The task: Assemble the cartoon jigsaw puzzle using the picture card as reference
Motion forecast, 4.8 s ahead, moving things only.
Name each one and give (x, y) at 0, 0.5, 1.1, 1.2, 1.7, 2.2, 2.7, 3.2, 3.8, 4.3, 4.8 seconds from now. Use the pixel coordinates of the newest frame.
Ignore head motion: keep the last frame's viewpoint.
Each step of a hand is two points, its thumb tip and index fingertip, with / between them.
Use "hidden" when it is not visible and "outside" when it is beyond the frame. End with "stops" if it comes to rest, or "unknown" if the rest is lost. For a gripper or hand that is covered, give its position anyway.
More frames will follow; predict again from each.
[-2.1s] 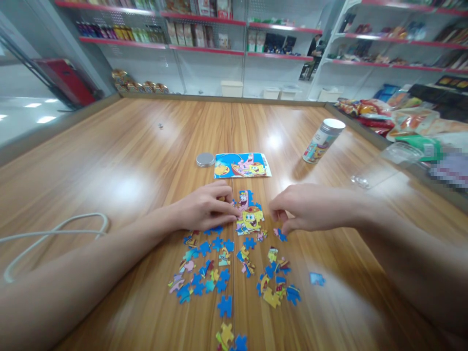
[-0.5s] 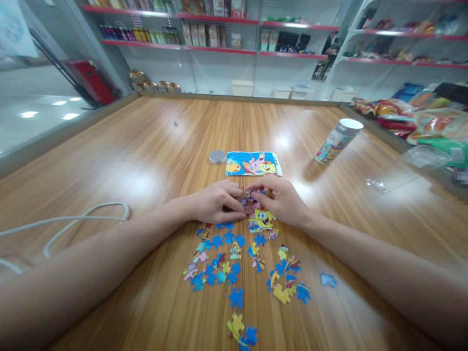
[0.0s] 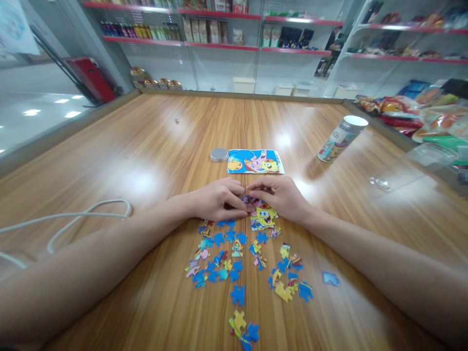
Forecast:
left hand: (246, 215)/(249, 217) (246, 216)/(250, 217) (246, 215)/(254, 216) (246, 216)/(253, 216) (244, 212)/(253, 212) (244, 206)/(248, 205) (245, 206)/(247, 206) (243, 206)/(250, 204) (244, 207)/(252, 207) (244, 206)/(252, 206) (240, 206)/(250, 205)
right hand: (252, 192)/(247, 191) (256, 186)/(249, 188) (251, 196)/(247, 195) (251, 196)/(247, 194) (253, 196)/(251, 187) (265, 257)/(264, 252) (262, 267)/(261, 263) (262, 260)/(271, 254) (259, 274)/(260, 266) (262, 306)/(253, 306) (329, 271)/(337, 252)

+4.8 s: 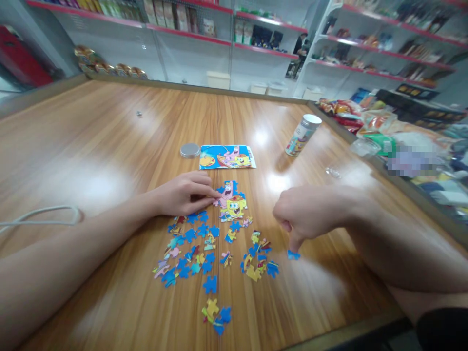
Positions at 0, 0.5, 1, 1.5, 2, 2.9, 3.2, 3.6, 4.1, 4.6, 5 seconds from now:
pink and yellow patterned jigsaw piece: (246, 222) (246, 222) (246, 222) (246, 222) (246, 222) (226, 199) (223, 199) (221, 201) (223, 202) (223, 204) (221, 216)
right hand: (294, 249)/(299, 232) (274, 265)/(274, 259) (281, 222)/(286, 229) (268, 244)/(277, 237) (263, 208)/(267, 212) (239, 209)/(228, 203) (227, 198)/(231, 199) (229, 201)/(224, 201) (235, 212)/(228, 209) (233, 212)/(227, 208) (228, 218)/(228, 214)

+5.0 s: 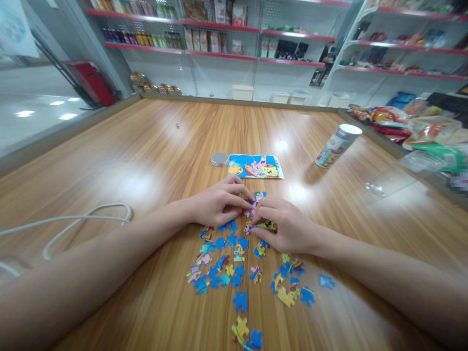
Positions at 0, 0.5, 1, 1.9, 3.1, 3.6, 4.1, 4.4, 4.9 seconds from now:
pink and yellow patterned jigsaw piece: (248, 227) (246, 232) (245, 234) (247, 228) (238, 211) (245, 215) (242, 217) (241, 214) (242, 211)
left hand: (242, 212)/(258, 213) (242, 211)/(258, 213) (243, 211)/(256, 215) (240, 209)/(257, 203) (240, 218)/(234, 208) (244, 224)/(243, 216) (243, 223)/(240, 217) (241, 219)/(238, 213) (239, 210)/(240, 213)
right hand: (256, 230)/(255, 226) (252, 233)/(248, 225) (249, 234)/(247, 231) (266, 208)/(264, 207) (263, 209)/(259, 204) stops

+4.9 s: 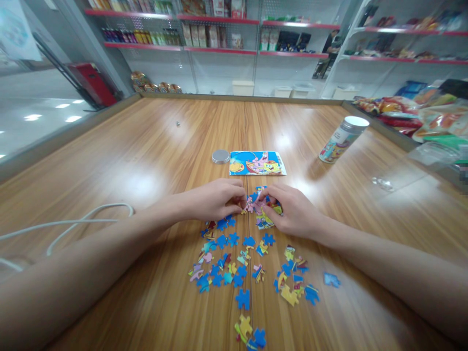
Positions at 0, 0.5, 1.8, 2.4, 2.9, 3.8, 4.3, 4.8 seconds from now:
pink and yellow patterned jigsaw piece: (244, 209) (247, 209) (245, 216) (237, 219) stops
left hand: (241, 208)/(242, 211) (246, 217)/(244, 210) (244, 217)/(246, 223) (235, 220)/(232, 216) (204, 262)/(205, 259) (209, 254)/(206, 255) (207, 251)/(205, 238) (191, 282)/(195, 272)

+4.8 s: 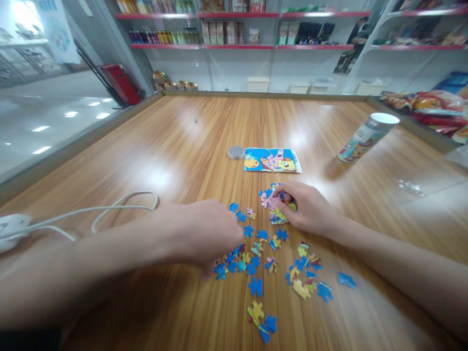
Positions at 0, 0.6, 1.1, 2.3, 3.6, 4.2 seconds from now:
mauve jigsaw piece with yellow edge: (214, 263) (213, 266) (213, 270) hidden (265, 200) (265, 205)
left hand: (207, 266)/(212, 257) (217, 248)/(218, 252) (215, 250)/(215, 257) (232, 251)/(232, 264) (261, 199)/(265, 202) (265, 209)/(270, 206)
right hand: (278, 203)/(276, 199) (278, 202)/(275, 199) (283, 185)/(285, 192) (281, 191)/(281, 197) (281, 191)/(280, 197) (277, 203)/(273, 201)

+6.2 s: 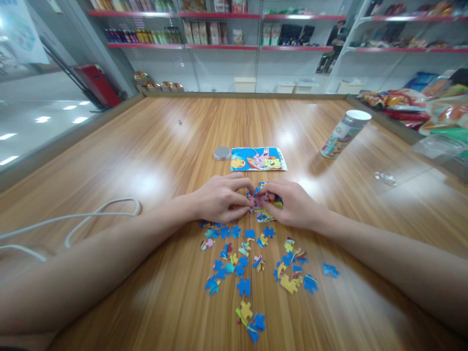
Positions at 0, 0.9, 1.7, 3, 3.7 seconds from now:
light pink jigsaw piece: (208, 244) (208, 244) (210, 236) hidden (245, 203)
left hand: (247, 208)/(252, 209) (211, 230)/(203, 225) (208, 238)/(207, 232) (226, 240)/(222, 241) (241, 213)/(242, 202)
right hand: (263, 204)/(260, 200) (268, 193)/(266, 198) (268, 192)/(268, 200) (268, 199)/(260, 193) (266, 198)/(260, 190)

